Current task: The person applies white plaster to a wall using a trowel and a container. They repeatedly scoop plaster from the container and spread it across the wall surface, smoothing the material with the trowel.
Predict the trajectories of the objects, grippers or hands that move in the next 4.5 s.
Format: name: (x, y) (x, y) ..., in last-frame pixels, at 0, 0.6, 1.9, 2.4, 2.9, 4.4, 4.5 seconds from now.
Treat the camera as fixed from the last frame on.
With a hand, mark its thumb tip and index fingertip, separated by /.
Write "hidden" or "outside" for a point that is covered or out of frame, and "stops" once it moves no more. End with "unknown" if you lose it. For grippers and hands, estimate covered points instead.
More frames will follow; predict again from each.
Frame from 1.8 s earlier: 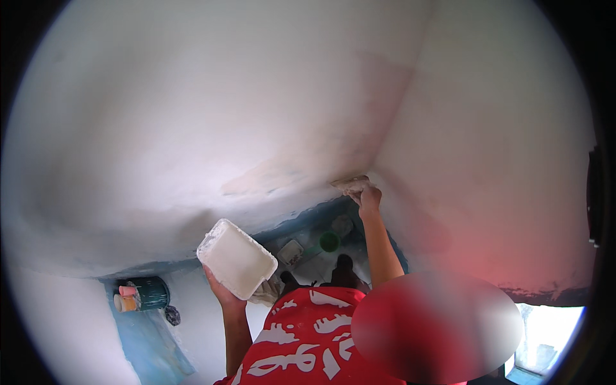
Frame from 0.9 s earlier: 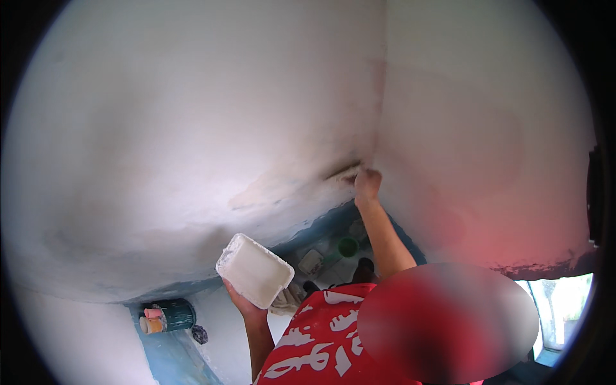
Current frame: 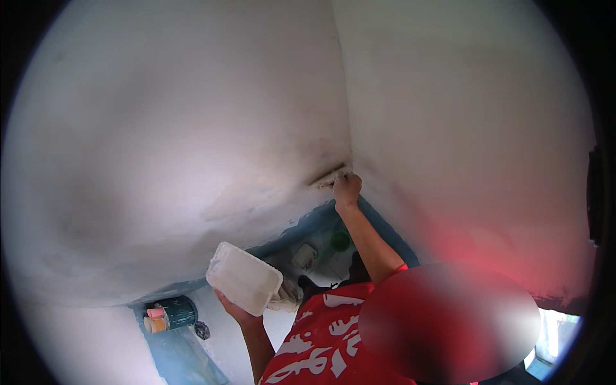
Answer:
white rectangular plaster container: (244, 278) (249, 273) (250, 270) (251, 271) (258, 268) (264, 262) (264, 262)
wide plaster-covered trowel: (331, 178) (338, 167) (343, 128) (321, 163) (270, 215) (271, 254) (273, 253)
left hand: (216, 284)/(224, 262) (216, 285)/(228, 259) (217, 283)/(226, 258) (218, 281)/(230, 258) (221, 280)/(238, 259) (234, 264)/(250, 246) (234, 264)/(250, 246)
right hand: (344, 173)/(343, 179) (348, 174)/(346, 170) (341, 156)/(344, 120) (324, 181)/(320, 152) (283, 237)/(278, 220) (272, 248)/(272, 240) (273, 246)/(273, 238)

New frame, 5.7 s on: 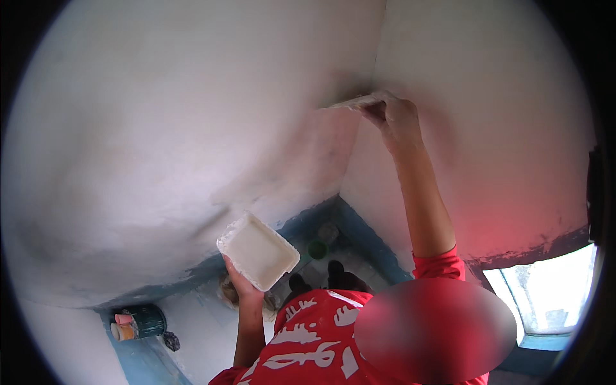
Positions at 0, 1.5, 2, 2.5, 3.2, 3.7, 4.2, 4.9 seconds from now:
wide plaster-covered trowel: (358, 102) (348, 79) (356, 176) (360, 164) (305, 203) (362, 166) (347, 174) (362, 177)
right hand: (377, 95)/(367, 95) (384, 59)/(366, 65) (364, 171)/(358, 174) (359, 171)/(361, 166) (300, 217)/(304, 206) (363, 168)/(367, 161) (346, 191)/(353, 176) (360, 182)/(371, 170)

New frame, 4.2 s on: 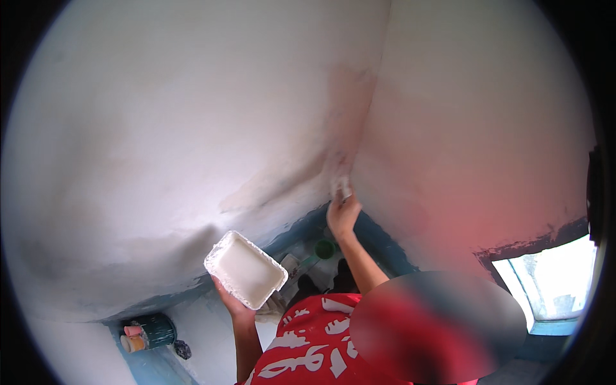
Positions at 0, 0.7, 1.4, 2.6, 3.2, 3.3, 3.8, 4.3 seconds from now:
wide plaster-covered trowel: (339, 173) (357, 175) (358, 177) (306, 190) (291, 195) (328, 184) (293, 202) (341, 176)
right hand: (339, 192)/(346, 175) (354, 180)/(365, 167) (356, 185)/(364, 175) (307, 210)/(311, 196) (298, 212)/(298, 194) (327, 201)/(331, 188) (295, 218)/(298, 201) (333, 185)/(341, 180)

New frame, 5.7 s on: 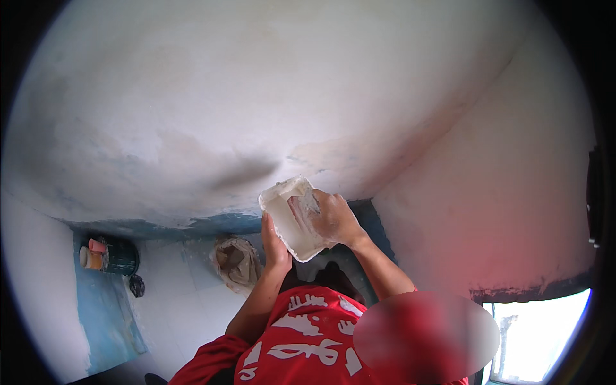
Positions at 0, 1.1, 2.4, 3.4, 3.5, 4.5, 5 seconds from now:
white rectangular plaster container: (294, 218) (317, 206) (298, 252) (296, 251) (300, 245) (299, 238) (275, 262)
wide plaster-covered trowel: (303, 210) (391, 153) (360, 189) (371, 162) (383, 142) (417, 123) (373, 179)
left hand: (264, 215)/(278, 204) (267, 213)/(284, 189) (261, 265)/(262, 241) (260, 263)/(261, 239) (263, 257)/(266, 233) (260, 246)/(270, 223) (241, 262)/(256, 250)
right hand: (312, 213)/(313, 202) (413, 150)/(406, 145) (367, 190)/(363, 187) (379, 159)/(375, 160) (396, 143)/(391, 142) (437, 133)/(430, 129) (383, 181)/(380, 181)

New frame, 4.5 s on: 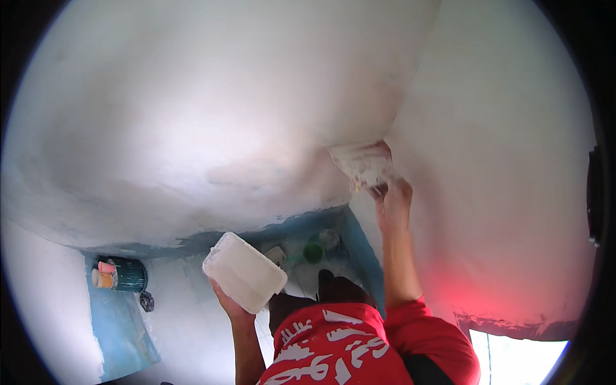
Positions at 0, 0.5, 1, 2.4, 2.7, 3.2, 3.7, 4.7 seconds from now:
white rectangular plaster container: (244, 272) (241, 286) (260, 283) (261, 284) (246, 292) stops
wide plaster-covered trowel: (364, 164) (331, 215) (269, 277) (295, 270) (310, 239) (311, 249) (317, 232) (315, 253)
left hand: (210, 277)/(223, 258) (212, 283)/(228, 273) (238, 278)/(252, 273) (245, 286)/(247, 278) (224, 288)/(231, 282) (223, 291)/(229, 285) (223, 290)/(229, 284) (224, 287)/(232, 281)
right hand: (386, 173)/(380, 168) (340, 218)/(338, 218) (276, 283)/(278, 274) (305, 271)/(304, 268) (318, 237)/(313, 236) (318, 252)/(315, 248) (329, 233)/(324, 230) (323, 254)/(320, 251)

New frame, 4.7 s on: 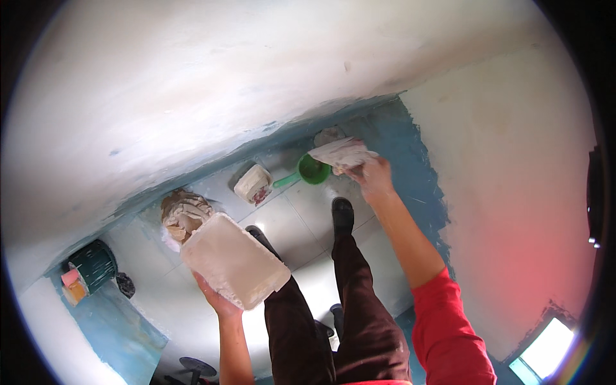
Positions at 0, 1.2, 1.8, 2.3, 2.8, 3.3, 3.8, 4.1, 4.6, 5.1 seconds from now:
white rectangular plaster container: (235, 261) (235, 261) (228, 267) (225, 269) (220, 265) (233, 254) (261, 259) (267, 262) (282, 246) (296, 243)
wide plaster-covered trowel: (343, 155) (330, 128) (336, 148) (278, 158) (284, 153) (332, 207) (277, 242) (275, 249) (291, 249) (305, 247)
left hand: (193, 274)/(202, 250) (192, 273)/(201, 249) (190, 279)/(195, 257) (188, 280)/(194, 259) (185, 281)/(184, 260) (194, 267)/(201, 244) (227, 264)/(242, 246) (236, 266)/(251, 250) (247, 251)/(263, 235) (264, 241)/(276, 226)
right hand: (359, 155)/(351, 150) (331, 127)/(325, 127) (342, 152)/(340, 150) (278, 175)/(287, 157) (287, 158)/(289, 151) (343, 225)/(341, 216) (288, 265)/(285, 248) (290, 271)/(285, 255) (301, 261)/(298, 242) (316, 246)/(317, 239)

